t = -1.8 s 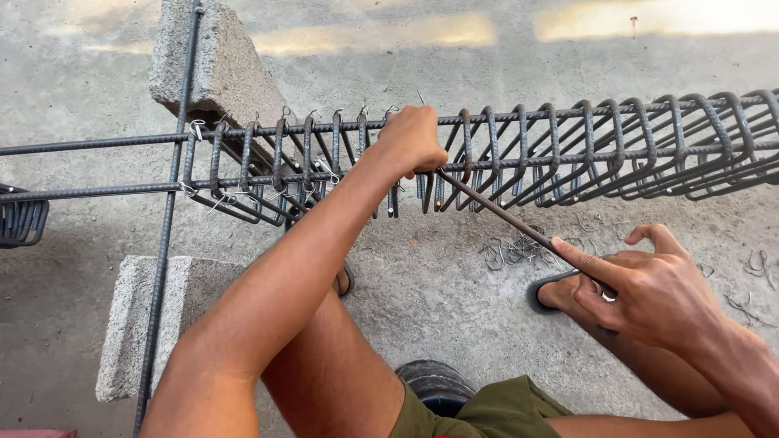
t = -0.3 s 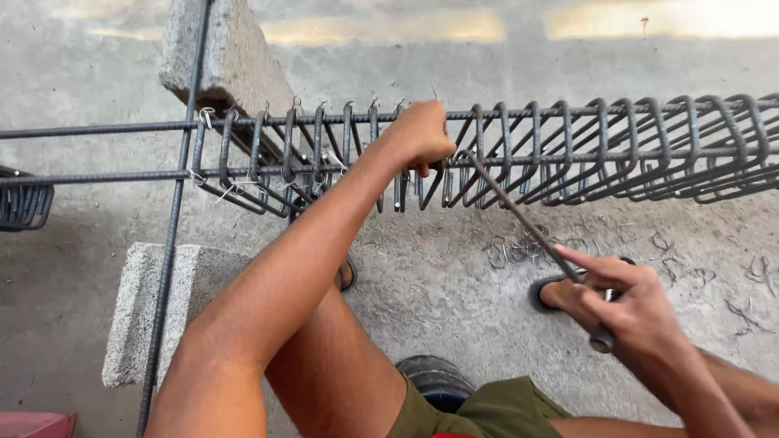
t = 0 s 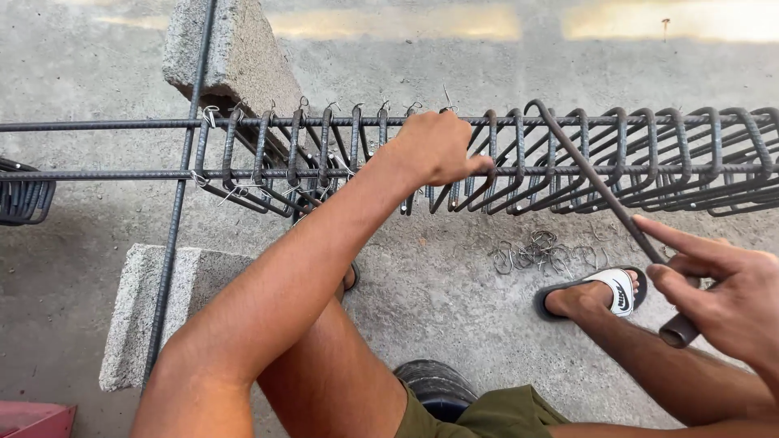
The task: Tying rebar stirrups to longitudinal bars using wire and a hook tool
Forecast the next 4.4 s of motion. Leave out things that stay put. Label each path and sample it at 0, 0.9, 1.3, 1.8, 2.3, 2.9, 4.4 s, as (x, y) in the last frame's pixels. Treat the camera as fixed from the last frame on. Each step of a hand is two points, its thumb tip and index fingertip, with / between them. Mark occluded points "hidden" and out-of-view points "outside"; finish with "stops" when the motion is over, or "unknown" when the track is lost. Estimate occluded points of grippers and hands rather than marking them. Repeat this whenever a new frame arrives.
metal rebar tying hook: (612, 203) (587, 215) (606, 244) (555, 249) (553, 252) (553, 252) (524, 255)
thin tie wire: (475, 164) (481, 169) (475, 170) (470, 175) (469, 184) (472, 182) (475, 178)
left hand: (494, 167)/(443, 167) (453, 179)/(444, 173) (470, 169)/(446, 175) (468, 163)/(452, 174) (479, 184)/(458, 176) (476, 170)/(460, 172) (466, 160)/(469, 170)
right hand: (655, 274)/(642, 219) (641, 290)/(620, 240) (662, 324)/(643, 270) (616, 324)/(594, 266) (610, 319)/(590, 264) (621, 321)/(590, 268) (563, 317)/(545, 272)

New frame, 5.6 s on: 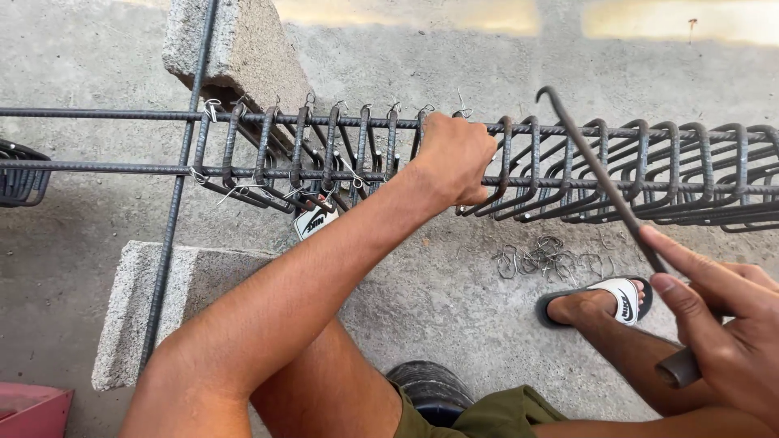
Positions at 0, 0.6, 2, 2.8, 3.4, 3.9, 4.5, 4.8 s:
metal rebar tying hook: (621, 207) (591, 218) (579, 221) (476, 184) (488, 186) (495, 185) (490, 204) (478, 212)
left hand: (472, 183)/(451, 173) (468, 181)/(453, 167) (460, 127)/(442, 137) (440, 144)/(439, 132) (416, 81)/(430, 59) (388, 89)/(407, 69) (361, 127)/(365, 128) (382, 133)/(381, 138)
right hand: (661, 290)/(647, 236) (631, 289)/(616, 238) (610, 283)/(603, 236) (474, 224)/(476, 203) (486, 230)/(487, 208) (489, 229)/(492, 207) (481, 250)/(487, 226) (471, 253)/(477, 231)

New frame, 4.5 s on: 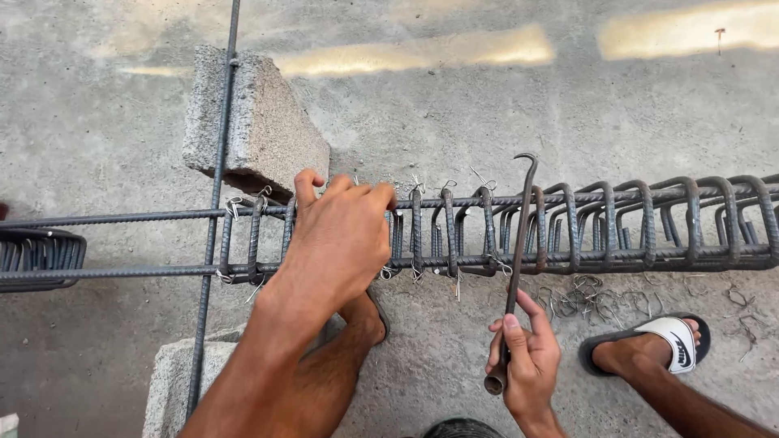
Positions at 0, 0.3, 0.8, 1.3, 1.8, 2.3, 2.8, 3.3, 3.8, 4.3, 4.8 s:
metal rebar tying hook: (516, 270) (503, 278) (539, 333) (540, 367) (543, 374) (547, 370) (545, 364) (567, 358) (560, 361) (551, 359) (550, 363)
left hand: (377, 221)/(381, 219) (398, 220)/(397, 223) (474, 260)/(470, 245) (495, 259)/(474, 269) (484, 248)/(479, 262) (482, 237)/(476, 247) (491, 246)/(479, 244) (493, 252)/(478, 246) (495, 247)/(484, 243) (502, 245)/(485, 240) (492, 232)/(481, 232)
right hand: (510, 321)/(515, 291) (500, 325)/(504, 297) (540, 398)/(543, 363) outside/(559, 408) outside/(564, 410) (577, 437)/(556, 396) (587, 428)/(543, 394) outside/(587, 408) outside/(579, 395) stops

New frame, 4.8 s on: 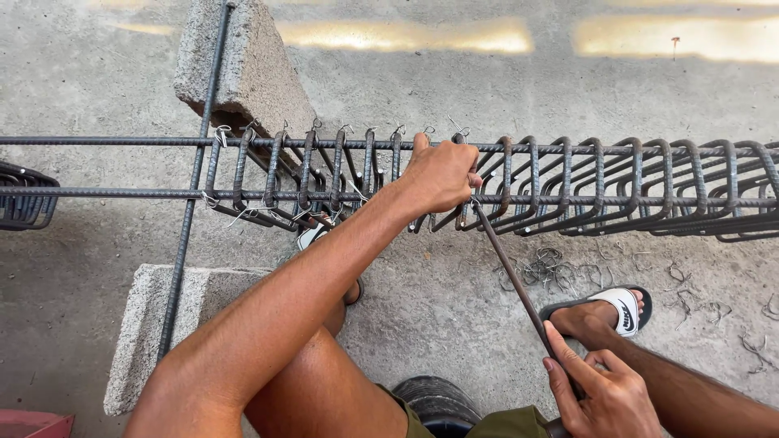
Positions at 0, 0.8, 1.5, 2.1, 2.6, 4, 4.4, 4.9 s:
metal rebar tying hook: (527, 302) (543, 294) (539, 292) (541, 293) (541, 292) (675, 229) (619, 235) (556, 248)
thin tie wire: (473, 202) hidden hidden hidden hidden (448, 204) (450, 196) (453, 186)
left hand: (479, 181)/(468, 181) (495, 187)/(466, 183) (477, 210)/(468, 185) (465, 206)/(453, 197) (453, 188)/(443, 201) (437, 150)/(407, 169) (457, 223)/(448, 182) (443, 164)/(437, 175)
right hand: (553, 370)/(552, 332) (553, 354)/(558, 318) (548, 347)/(552, 311) (550, 350)/(555, 314) (551, 351)/(555, 316) (694, 275)/(689, 238) (644, 278)/(639, 239) (611, 300)/(596, 248)

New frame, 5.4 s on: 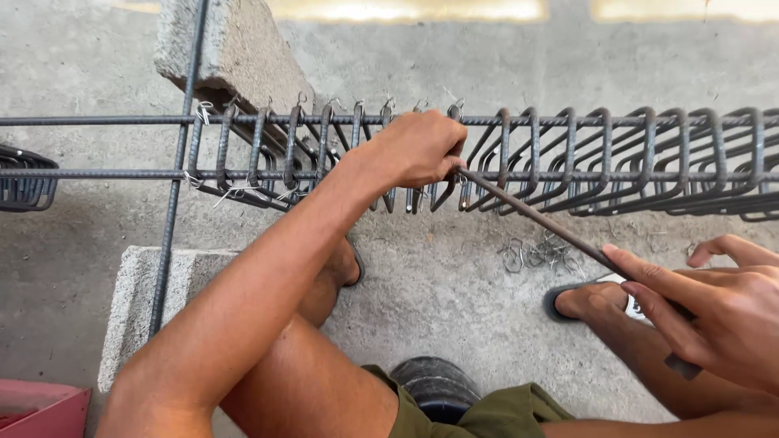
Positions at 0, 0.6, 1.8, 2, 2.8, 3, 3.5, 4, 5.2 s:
metal rebar tying hook: (575, 242) (580, 250) (583, 255) (576, 255) (564, 261) (564, 261) (570, 257) stops
thin tie wire: (459, 175) (475, 181) (469, 183) stops
left hand: (461, 164)/(444, 163) (479, 164)/(465, 164) (475, 171)/(458, 170) stops
right hand: (643, 292)/(615, 248) (652, 301)/(626, 262) (657, 306)/(624, 257) (644, 308)/(615, 260) (637, 330)/(602, 269) (632, 327)/(599, 267) (639, 311)/(607, 267) (642, 309)/(606, 266) (649, 315)/(612, 272)

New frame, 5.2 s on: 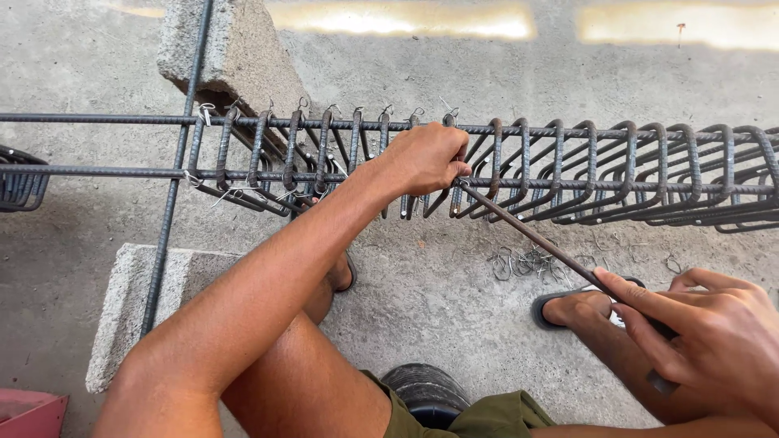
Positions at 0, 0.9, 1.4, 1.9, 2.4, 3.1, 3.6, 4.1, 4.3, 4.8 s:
metal rebar tying hook: (567, 260) hidden hidden hidden (661, 167) (662, 180) (636, 188) (601, 200) (609, 198) (611, 192)
thin tie wire: (461, 181) (472, 193) (465, 193) (466, 195) (450, 182) stops
left hand: (471, 172)/(454, 170) (470, 182)/(458, 182) (461, 184)/(452, 180) (462, 183)/(448, 177) (485, 331)/(473, 320) (499, 273)/(500, 272) (501, 306)/(502, 310) (445, 179)/(447, 183) (457, 170)/(424, 165) (437, 141)/(425, 155)

